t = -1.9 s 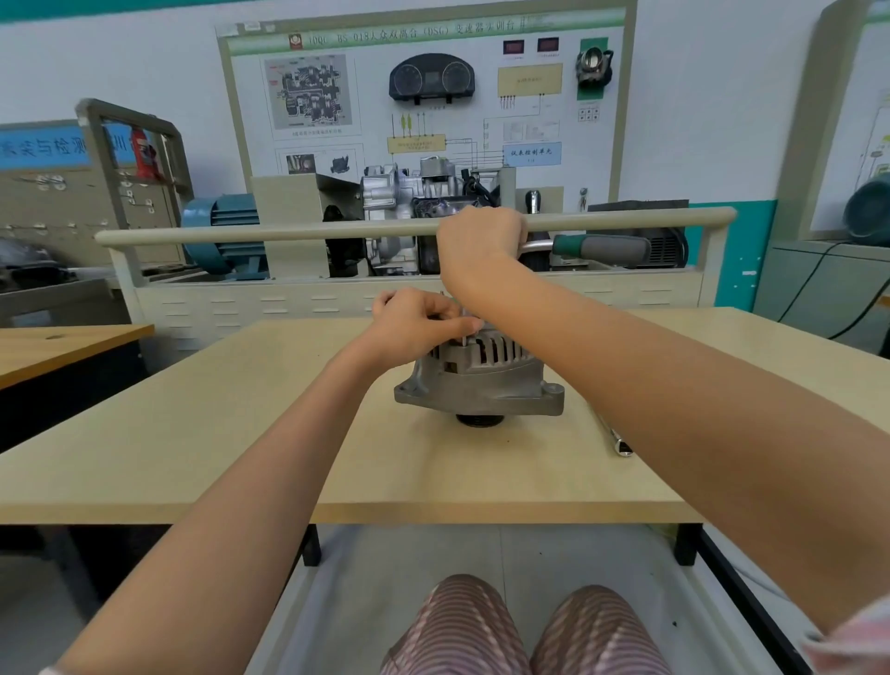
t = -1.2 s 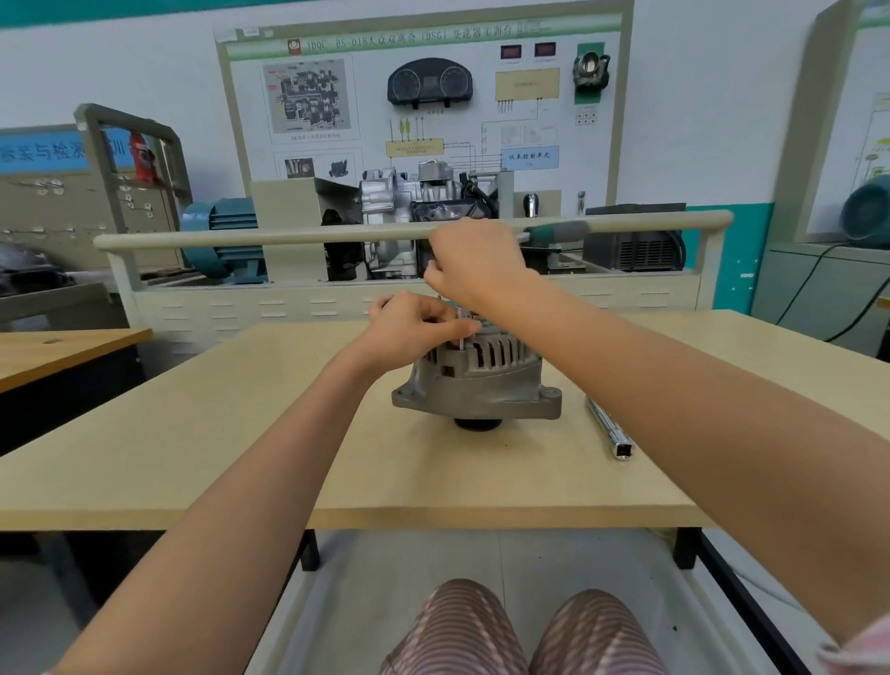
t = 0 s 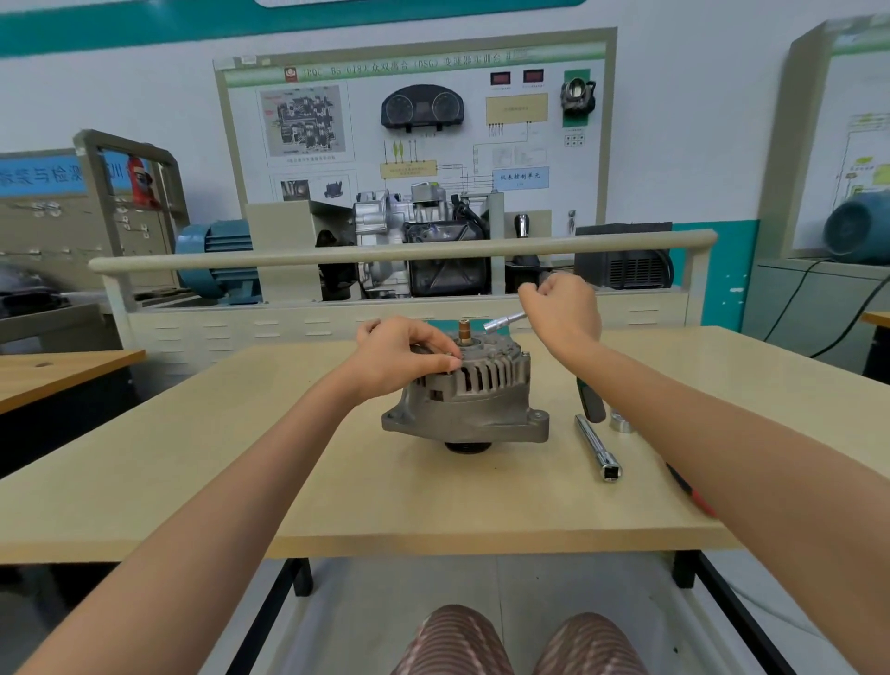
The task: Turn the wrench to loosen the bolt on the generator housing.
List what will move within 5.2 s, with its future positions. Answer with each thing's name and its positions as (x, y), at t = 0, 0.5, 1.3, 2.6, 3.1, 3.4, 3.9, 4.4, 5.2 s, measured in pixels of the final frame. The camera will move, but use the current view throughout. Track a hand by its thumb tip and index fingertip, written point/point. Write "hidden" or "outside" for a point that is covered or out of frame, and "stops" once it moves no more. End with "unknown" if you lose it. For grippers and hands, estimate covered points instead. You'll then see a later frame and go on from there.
ratchet wrench with green-grey handle: (578, 373) (573, 395) (466, 325) (552, 279) (540, 269) (529, 263) (513, 261) (524, 270) (515, 266)
left hand: (463, 362)/(464, 356) (473, 348)/(451, 357) (451, 369)/(459, 342) (458, 359)/(443, 361) (457, 339)/(463, 336) (448, 337)/(466, 332) (448, 343)/(456, 336) (451, 341)/(457, 342) (438, 335)/(435, 340)
right hand: (533, 290)/(541, 309) (527, 305)/(535, 318) (464, 275)/(479, 292) (436, 278)/(456, 286) (425, 289)/(444, 292) (423, 289)/(440, 290) (418, 287)/(440, 293) (418, 284)/(436, 293) (436, 272)/(432, 272)

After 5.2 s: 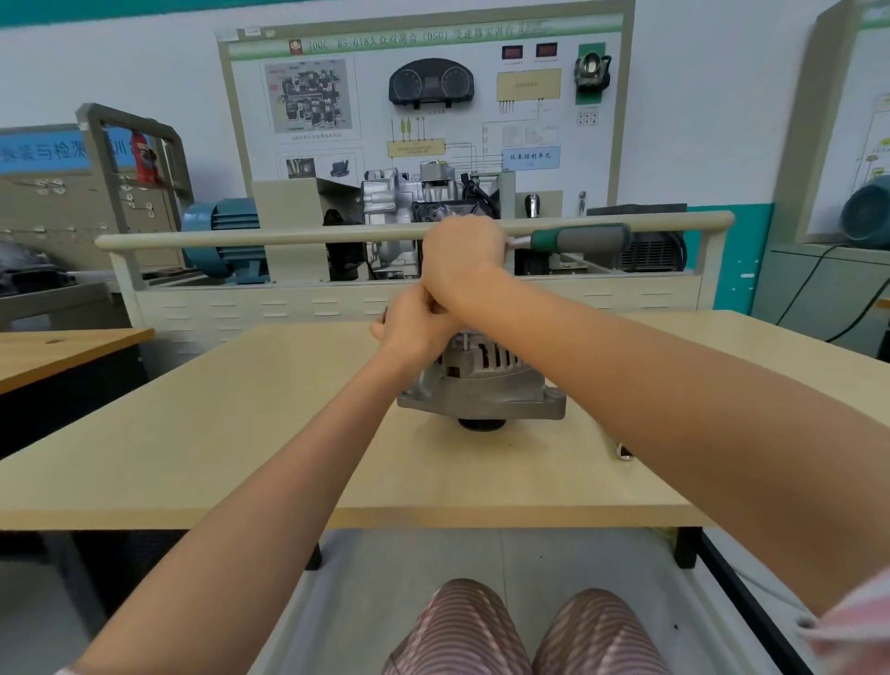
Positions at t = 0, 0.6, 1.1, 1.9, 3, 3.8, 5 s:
ratchet wrench with green-grey handle: (535, 241) (459, 292) (431, 214) (538, 240) (461, 257) (543, 240) (580, 262)
left hand: (456, 311)/(452, 316) (474, 317)/(475, 320) (445, 323)/(452, 291) (475, 318)/(486, 315) (478, 312)/(476, 312) (477, 317)/(476, 317) (481, 335)/(480, 313)
right hand: (454, 246)/(449, 247) (415, 234)/(438, 262) (383, 240)/(412, 280) (412, 249)/(453, 266) (427, 260)/(447, 269) (447, 251)/(444, 246) (484, 236)/(492, 228)

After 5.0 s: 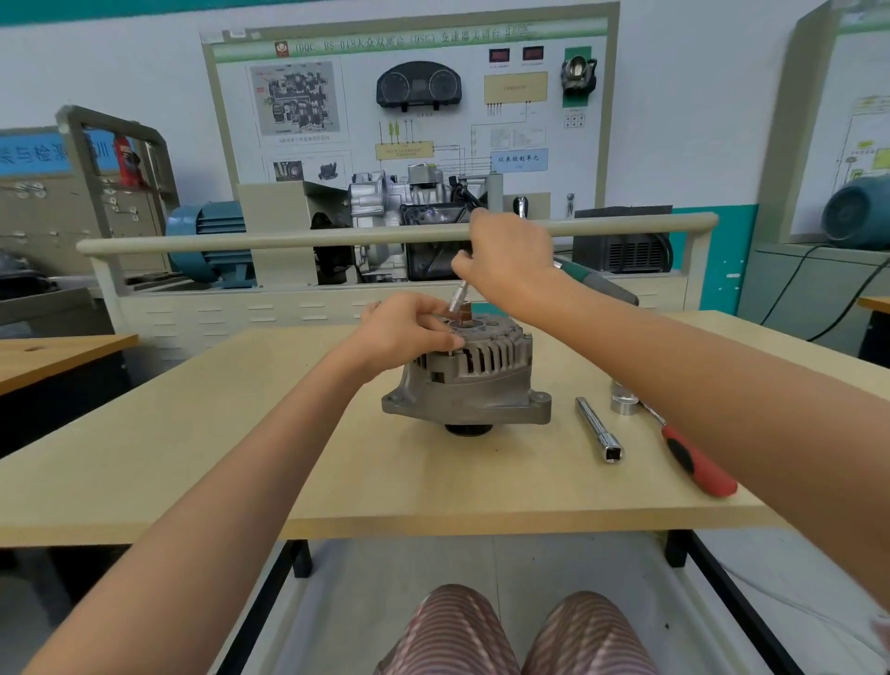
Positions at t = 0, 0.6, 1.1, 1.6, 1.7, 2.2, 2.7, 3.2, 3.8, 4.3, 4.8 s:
ratchet wrench with green-grey handle: (563, 266) (482, 290) (478, 290) (482, 297) (481, 303) (491, 309) (481, 308) (488, 301) (490, 304) (478, 295) (546, 254)
left hand: (465, 340)/(464, 318) (486, 331)/(466, 324) (483, 322)/(443, 328) (480, 315)/(432, 329) (475, 327)/(451, 332) (461, 325)/(463, 330) (470, 316)/(444, 322) (461, 323)/(465, 334) (472, 293)/(450, 311) (444, 291)/(452, 311) (447, 313)/(465, 311)
right hand: (467, 240)/(475, 232) (489, 247)/(504, 241) (482, 249)/(495, 248) (485, 260)/(498, 263) (490, 262)/(503, 265) (496, 268)/(511, 271) (484, 275)/(500, 278) (496, 263)/(513, 270) (496, 264)/(511, 269) (477, 251)/(491, 249) (433, 256)/(443, 245)

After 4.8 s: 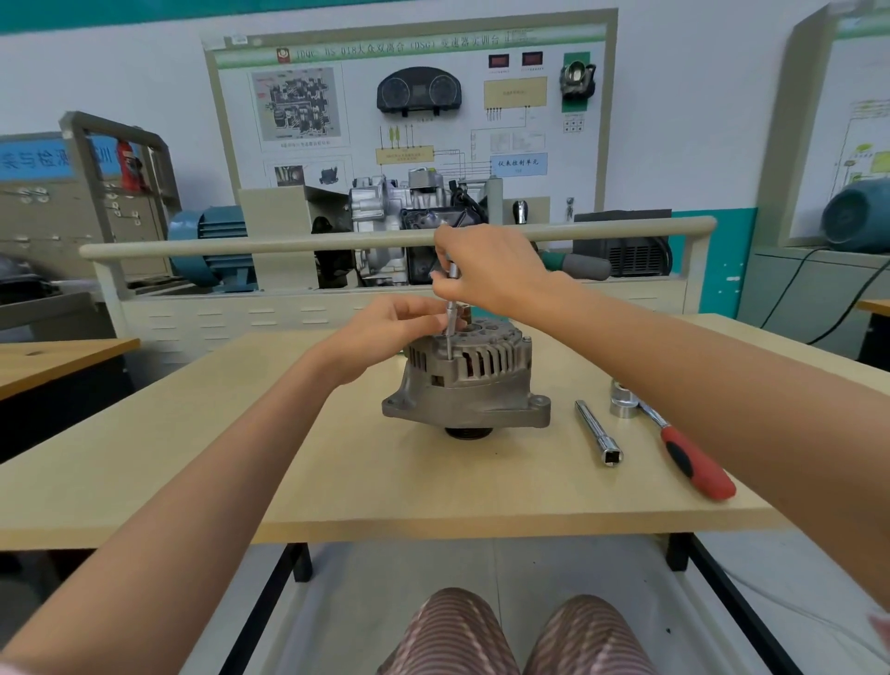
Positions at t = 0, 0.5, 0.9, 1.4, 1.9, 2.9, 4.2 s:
ratchet wrench with green-grey handle: (545, 259) (543, 264) (540, 255) (531, 252) (504, 242) (534, 266) (537, 256)
left hand: (447, 317)/(465, 316) (454, 321)/(460, 313) (459, 325)/(461, 315) (464, 319)/(443, 317) (456, 321)/(470, 319) (463, 325)/(452, 319) (461, 325)/(453, 320)
right hand: (433, 261)/(443, 250) (440, 262)/(446, 249) (436, 259)/(433, 218) (439, 259)/(441, 258) (425, 273)/(409, 266) (436, 253)/(443, 260) (430, 251)/(440, 260)

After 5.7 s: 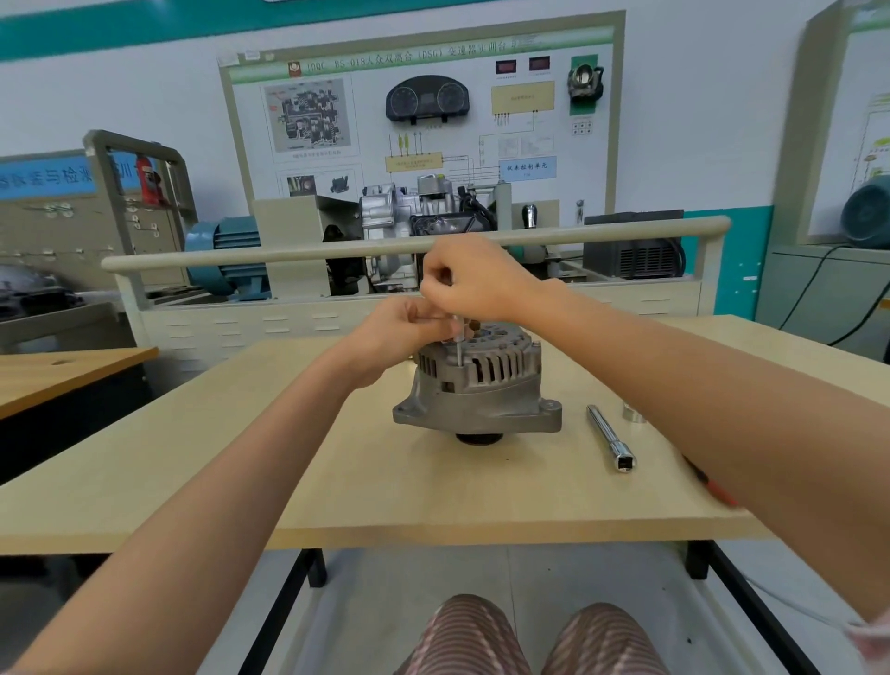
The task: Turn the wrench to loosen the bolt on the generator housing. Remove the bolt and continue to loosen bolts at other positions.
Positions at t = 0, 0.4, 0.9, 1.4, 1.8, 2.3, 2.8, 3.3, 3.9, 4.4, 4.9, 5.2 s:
ratchet wrench with green-grey handle: (517, 253) (535, 253) (535, 266) (528, 243) (563, 270) (489, 307) (490, 315) (583, 389) (590, 392) (601, 366) (615, 368) (624, 380)
long thin bolt: (459, 353) (459, 354) (458, 353) (458, 354) (459, 356) (458, 348) (429, 315) (352, 375) (364, 407) (376, 441) stops
left hand: (459, 328)/(469, 328) (468, 329)/(468, 312) (466, 326)/(451, 327) (468, 331)/(454, 324) (465, 342)/(465, 340) (475, 320)/(461, 334) (423, 273)/(428, 290) (360, 354)/(359, 359) (382, 426)/(377, 427) (346, 298)/(345, 288) (449, 335)/(442, 323) (445, 340)/(446, 328)
right hand: (430, 278)/(450, 291) (424, 256)/(450, 279) (435, 259)/(448, 274) (424, 272)/(449, 291) (454, 245)/(462, 248) (496, 246)/(504, 258) (506, 267)/(514, 285) (506, 306)/(517, 325) (503, 308)/(512, 329) (540, 282)/(541, 301) (565, 291)/(565, 304) (567, 291)/(568, 302)

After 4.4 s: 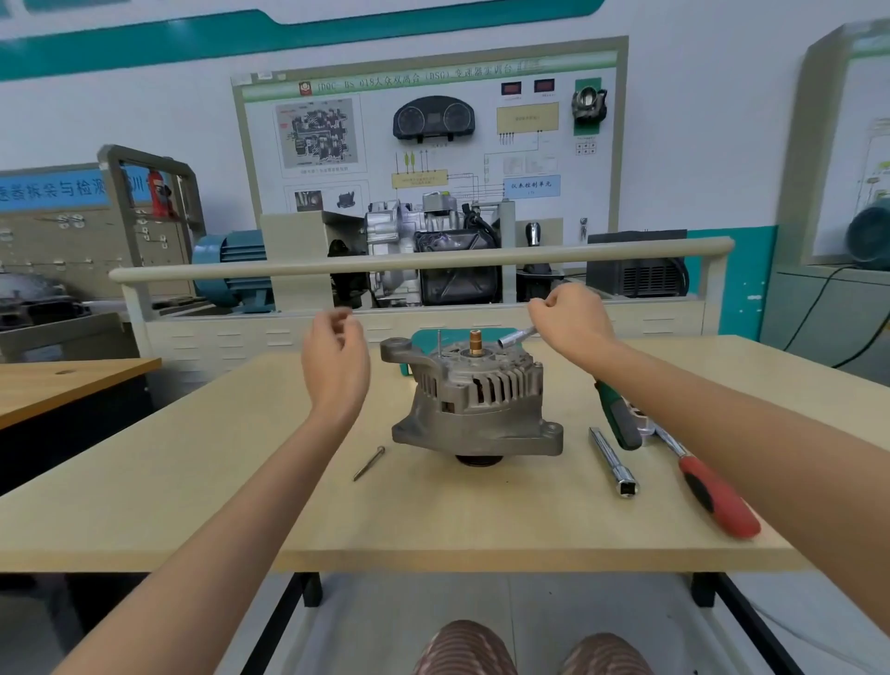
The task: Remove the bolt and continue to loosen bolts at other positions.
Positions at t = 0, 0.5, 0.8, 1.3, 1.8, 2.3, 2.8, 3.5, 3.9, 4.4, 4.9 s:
ratchet wrench with green-grey handle: (604, 388) (617, 390) (627, 402) (620, 411) (510, 354) (619, 344) (566, 310) (479, 347) (557, 317) (476, 373) (475, 381)
left hand: (348, 315)/(347, 306) (451, 354)/(443, 342) (446, 359)/(447, 347) (425, 353)/(446, 352) (467, 339)/(455, 322) (461, 359)/(471, 343) (453, 365)/(467, 339) (482, 366)/(500, 361) (477, 376)/(480, 377) (480, 356)/(500, 363) (478, 363)/(492, 367)
right hand: (542, 302)/(543, 321) (567, 312)/(567, 325) (569, 311)/(570, 322) (560, 313)/(557, 323) (516, 298)/(532, 320) (509, 299)/(521, 309) (456, 304)/(467, 308) (450, 308)/(480, 323) (454, 306)/(469, 326) (441, 304)/(463, 327) (437, 297)/(459, 327)

